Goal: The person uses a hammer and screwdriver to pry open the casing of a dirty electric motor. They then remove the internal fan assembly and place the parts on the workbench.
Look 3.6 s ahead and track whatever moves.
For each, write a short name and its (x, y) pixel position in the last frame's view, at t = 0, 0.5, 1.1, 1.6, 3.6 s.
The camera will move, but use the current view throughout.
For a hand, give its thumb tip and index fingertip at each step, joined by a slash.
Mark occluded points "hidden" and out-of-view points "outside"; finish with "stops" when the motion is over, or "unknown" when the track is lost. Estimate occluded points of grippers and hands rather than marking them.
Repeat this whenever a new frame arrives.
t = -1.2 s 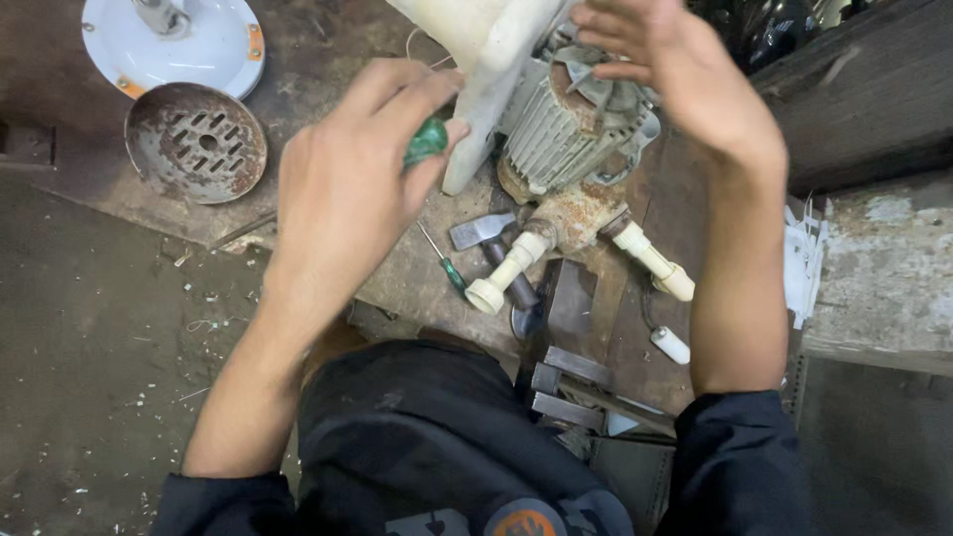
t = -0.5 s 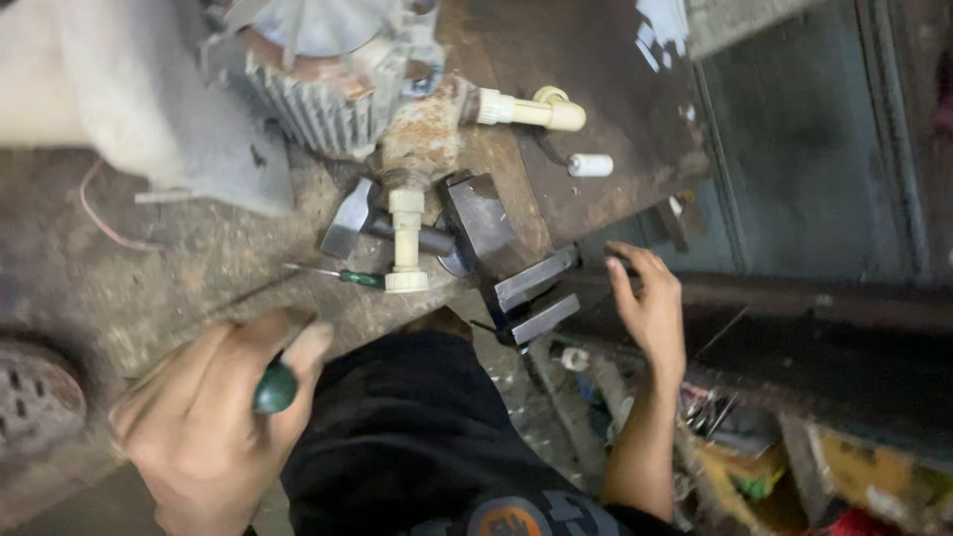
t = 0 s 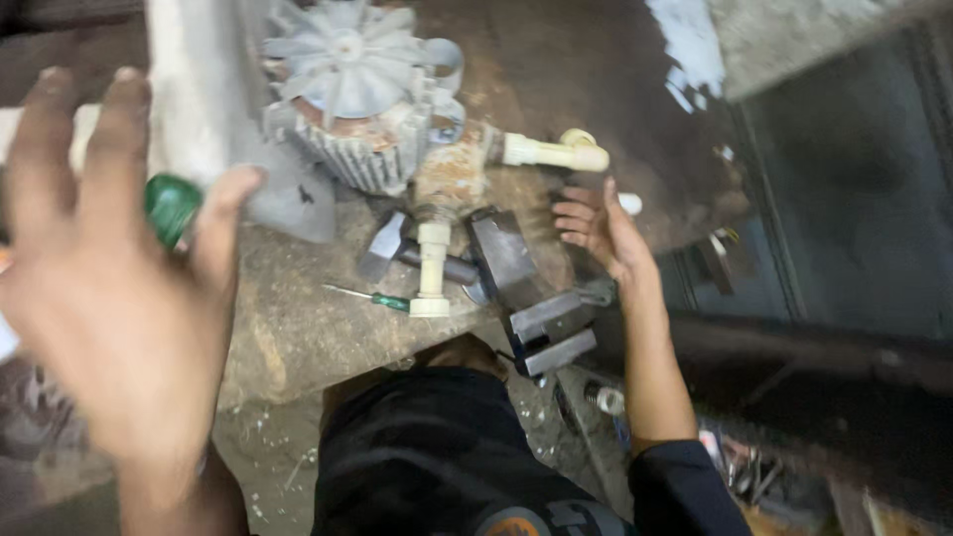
dirty white electric pump motor with base and pipes: (362, 127) (334, 131) (262, 121) (91, 113) (297, 73)
large green-handled screwdriver: (171, 208) (120, 266) (1, 262) outside (312, 398)
left hand: (237, 198)/(123, 130) (166, 240)/(78, 200) (28, 183)/outside outside (320, 381)/(323, 390)
right hand: (610, 182)/(564, 193) (588, 135)/(553, 130) (596, 92)/(569, 79) outside outside

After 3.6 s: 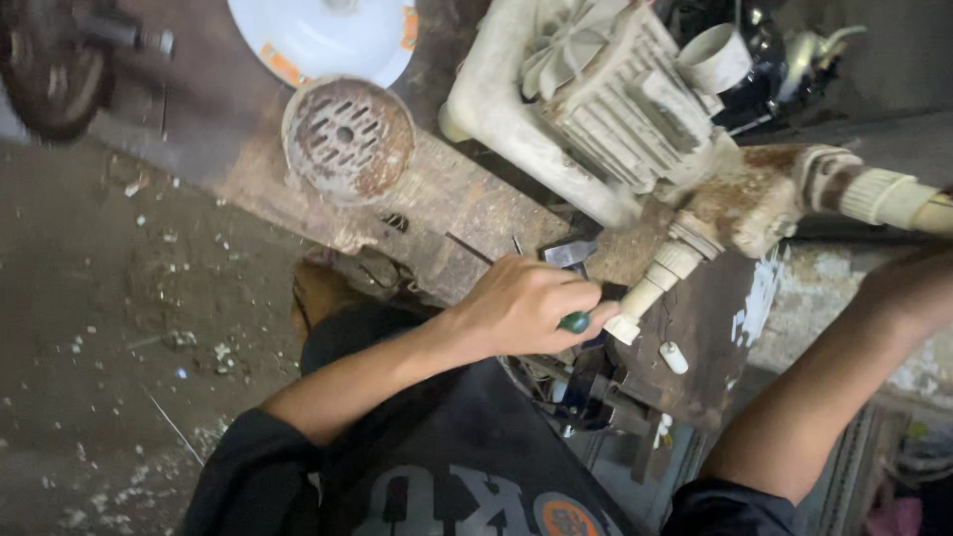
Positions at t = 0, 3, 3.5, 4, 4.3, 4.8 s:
dirty white electric pump motor with base and pipes: (628, 119) hidden hidden (596, 69) (628, 97) (632, 85)
large green-handled screwdriver: (563, 316) (444, 132) (482, 174) (505, 200) (515, 212) (515, 212)
left hand: (604, 312)/(568, 317) (395, 62)/(416, 100) (553, 242)/(567, 212) (501, 243)/(525, 227) (457, 131)/(459, 114) (516, 3)/(498, 9)

